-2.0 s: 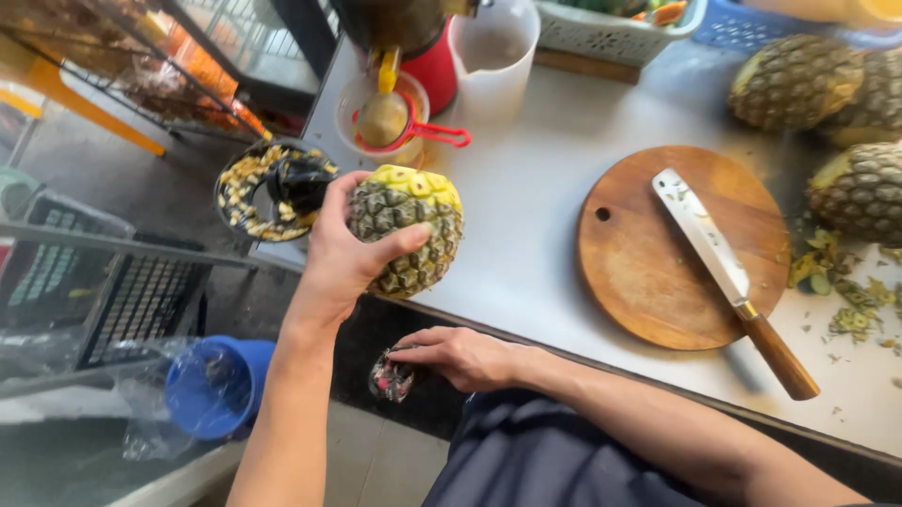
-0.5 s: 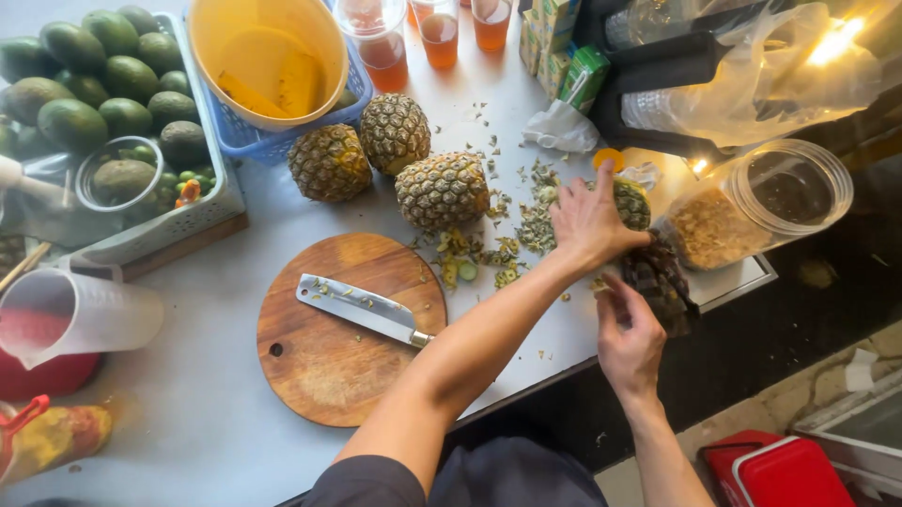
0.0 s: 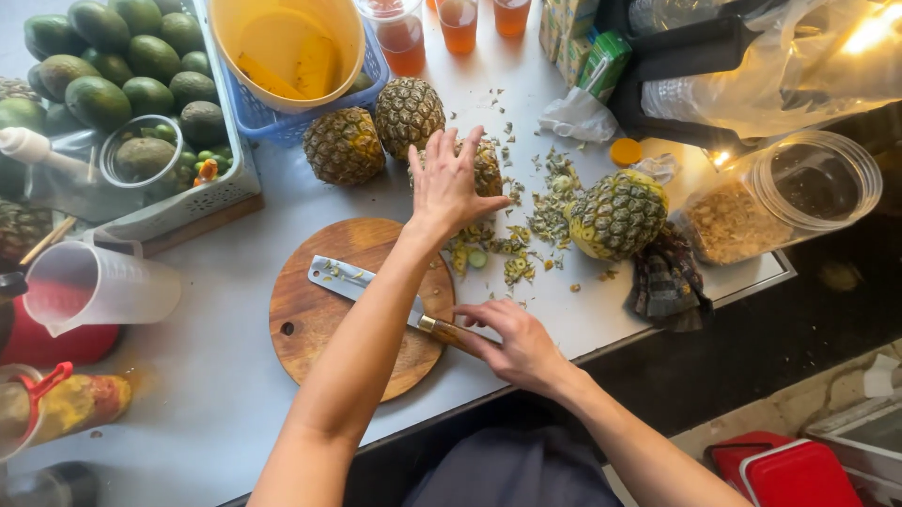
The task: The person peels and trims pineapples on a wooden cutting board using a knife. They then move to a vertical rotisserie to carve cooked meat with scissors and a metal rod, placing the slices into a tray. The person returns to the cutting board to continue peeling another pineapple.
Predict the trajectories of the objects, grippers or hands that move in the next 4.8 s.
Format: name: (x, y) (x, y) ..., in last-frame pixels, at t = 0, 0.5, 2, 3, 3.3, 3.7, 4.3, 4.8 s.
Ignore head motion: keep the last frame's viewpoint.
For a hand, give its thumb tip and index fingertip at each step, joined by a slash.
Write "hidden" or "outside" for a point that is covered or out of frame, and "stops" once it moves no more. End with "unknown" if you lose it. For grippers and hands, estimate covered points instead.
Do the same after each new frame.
small brownish pineapple: (465, 169) (463, 171) (369, 306) (379, 305) (379, 309) (373, 305) (349, 308) (343, 306)
knife with wooden handle: (409, 314) (409, 308) (468, 271) (429, 319) (438, 334) (437, 331) (419, 328) (416, 316)
left hand: (507, 201)/(479, 124) (476, 219)/(471, 131) (391, 326)/(340, 247) (403, 332)/(355, 264) (401, 331)/(354, 262) (402, 329)/(356, 259) (368, 319)/(337, 262) (360, 318)/(330, 257)
right hand: (461, 332)/(454, 307) (445, 348)/(429, 320) (478, 341)/(479, 294) (468, 370)/(455, 344) (476, 378)/(460, 356) (476, 375)/(459, 359) (456, 378)/(444, 350) (448, 356)/(430, 346)

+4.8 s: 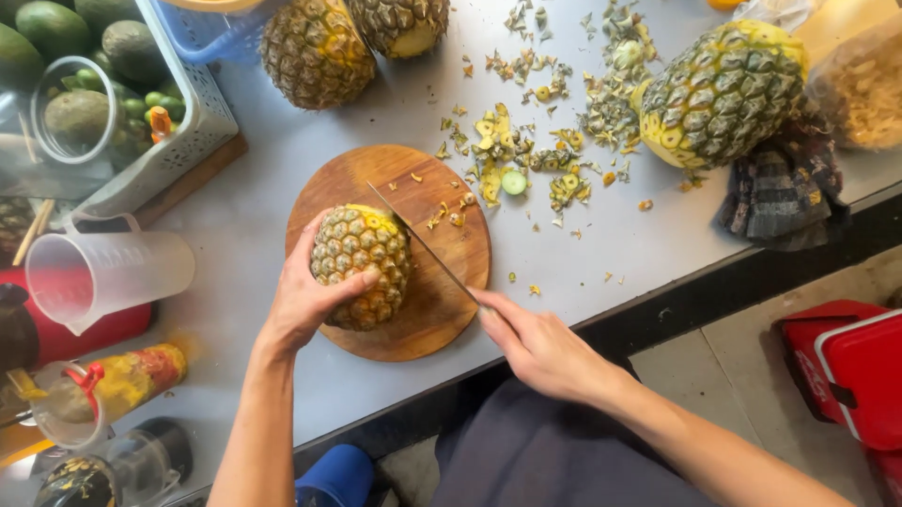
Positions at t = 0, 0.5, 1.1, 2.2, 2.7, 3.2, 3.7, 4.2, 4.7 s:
small brownish pineapple: (361, 266) (315, 254) (416, 250) (391, 261) (375, 259) (318, 261) (405, 256) (407, 256) (386, 258)
knife with wooden handle: (445, 268) (484, 239) (479, 272) (454, 251) (455, 264) (521, 216) (463, 250) (454, 236) (457, 255)
left hand: (380, 282)/(335, 209) (353, 255)/(282, 204) (451, 281)/(383, 202) (425, 271)/(358, 209) (397, 267)/(351, 204) (339, 230)/(299, 211) (449, 256)/(366, 199) (443, 255)/(368, 206) (413, 262)/(362, 213)
right hand: (487, 320)/(467, 302) (516, 287)/(504, 262) (525, 338)/(507, 300) (492, 310)/(473, 279) (495, 317)/(476, 300) (549, 267)/(536, 247) (511, 316)/(494, 282) (497, 302)/(486, 261) (512, 328)/(494, 292)

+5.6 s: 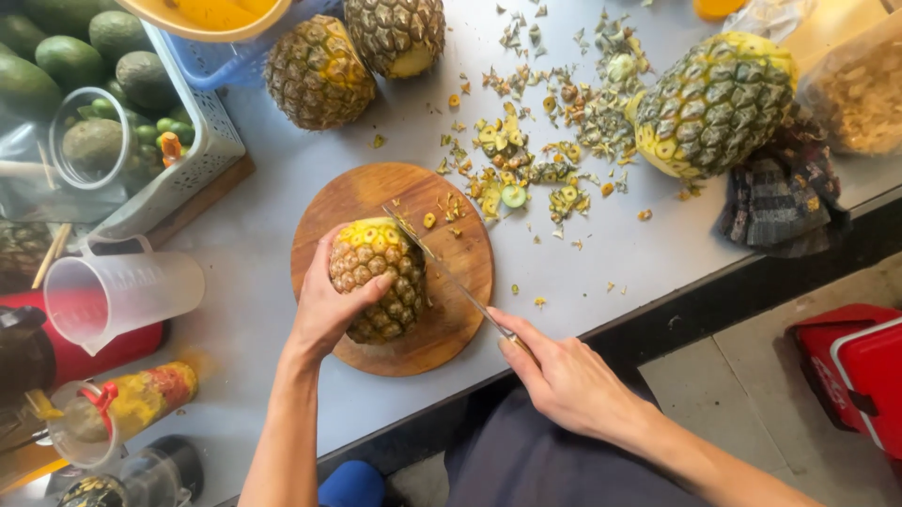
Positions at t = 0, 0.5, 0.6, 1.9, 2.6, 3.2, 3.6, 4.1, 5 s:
small brownish pineapple: (376, 279) (323, 265) (316, 277) (387, 272) (372, 270) (316, 267) (376, 263) (351, 297) (388, 280)
knife with wooden handle: (457, 283) (508, 226) (499, 228) (456, 269) (434, 258) (465, 238) (442, 251) (473, 247) (449, 278)
left hand: (388, 274)/(346, 217) (283, 250)/(274, 224) (315, 244)/(293, 222) (423, 274)/(359, 220) (392, 270)/(353, 219) (339, 263)/(282, 228) (404, 258)/(319, 220) (348, 346)/(342, 254) (426, 278)/(339, 238)
right hand: (501, 332)/(480, 304) (538, 281)/(527, 265) (534, 285)/(524, 262) (498, 326)/(479, 292) (475, 306)/(457, 282) (509, 297)/(495, 272) (491, 315)/(474, 281) (516, 311)/(503, 276) (499, 346)/(487, 303)

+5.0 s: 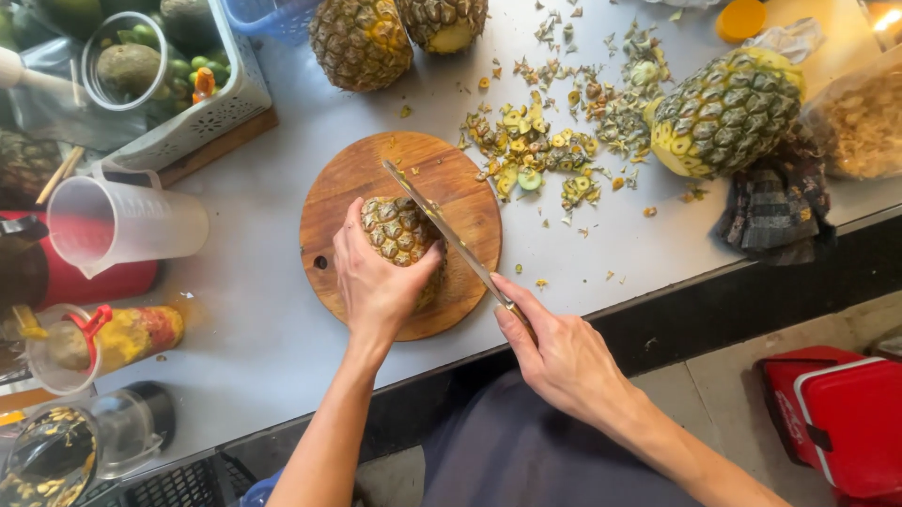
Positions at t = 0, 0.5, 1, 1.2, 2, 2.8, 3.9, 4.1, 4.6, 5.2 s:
small brownish pineapple: (400, 246) (395, 254) (389, 254) (383, 254) (355, 250) (408, 250) (388, 256) (381, 254) (381, 256) (409, 253)
knife with wooden handle: (462, 249) (467, 258) (457, 253) (447, 244) (452, 235) (474, 261) (461, 258) (444, 244) (445, 236) (452, 235)
left hand: (438, 249)/(358, 200) (428, 251)/(356, 206) (417, 254)/(346, 203) (405, 250)/(339, 204) (394, 246)/(313, 198) (446, 251)/(367, 196) (405, 257)/(351, 202) (397, 258)/(340, 195) (416, 255)/(344, 200) (444, 259)/(371, 197)
right hand: (505, 316)/(494, 280) (507, 319)/(492, 286) (496, 313)/(479, 286) (488, 305)/(470, 279) (492, 293)/(479, 265) (509, 323)/(499, 285) (498, 314)/(482, 284) (477, 281)/(463, 271) (488, 302)/(473, 269) (493, 299)/(481, 267)

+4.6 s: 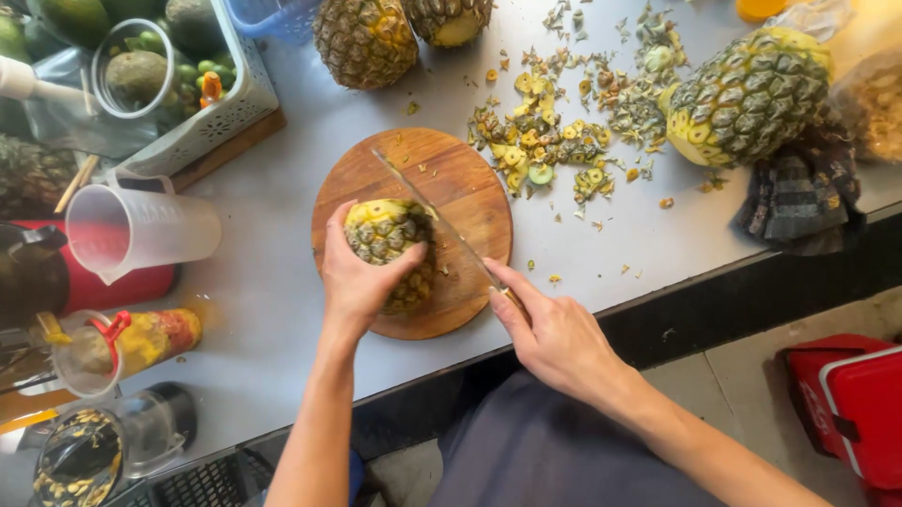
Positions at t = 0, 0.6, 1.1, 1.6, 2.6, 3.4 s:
small brownish pineapple: (389, 253) (417, 250) (406, 252) (388, 256) (336, 264) (429, 237)
knife with wooden handle: (452, 232) (460, 231) (449, 226) (464, 257) (526, 202) (483, 235)
left hand: (424, 252)/(350, 199) (452, 255)/(377, 194) (439, 252)/(365, 195) (412, 254)/(351, 202) (368, 248)/(301, 216) (463, 242)/(394, 188)
right hand: (498, 299)/(482, 265) (503, 295)/(490, 262) (492, 292)/(477, 262) (504, 314)/(484, 287) (551, 257)/(548, 240) (520, 304)/(515, 260)

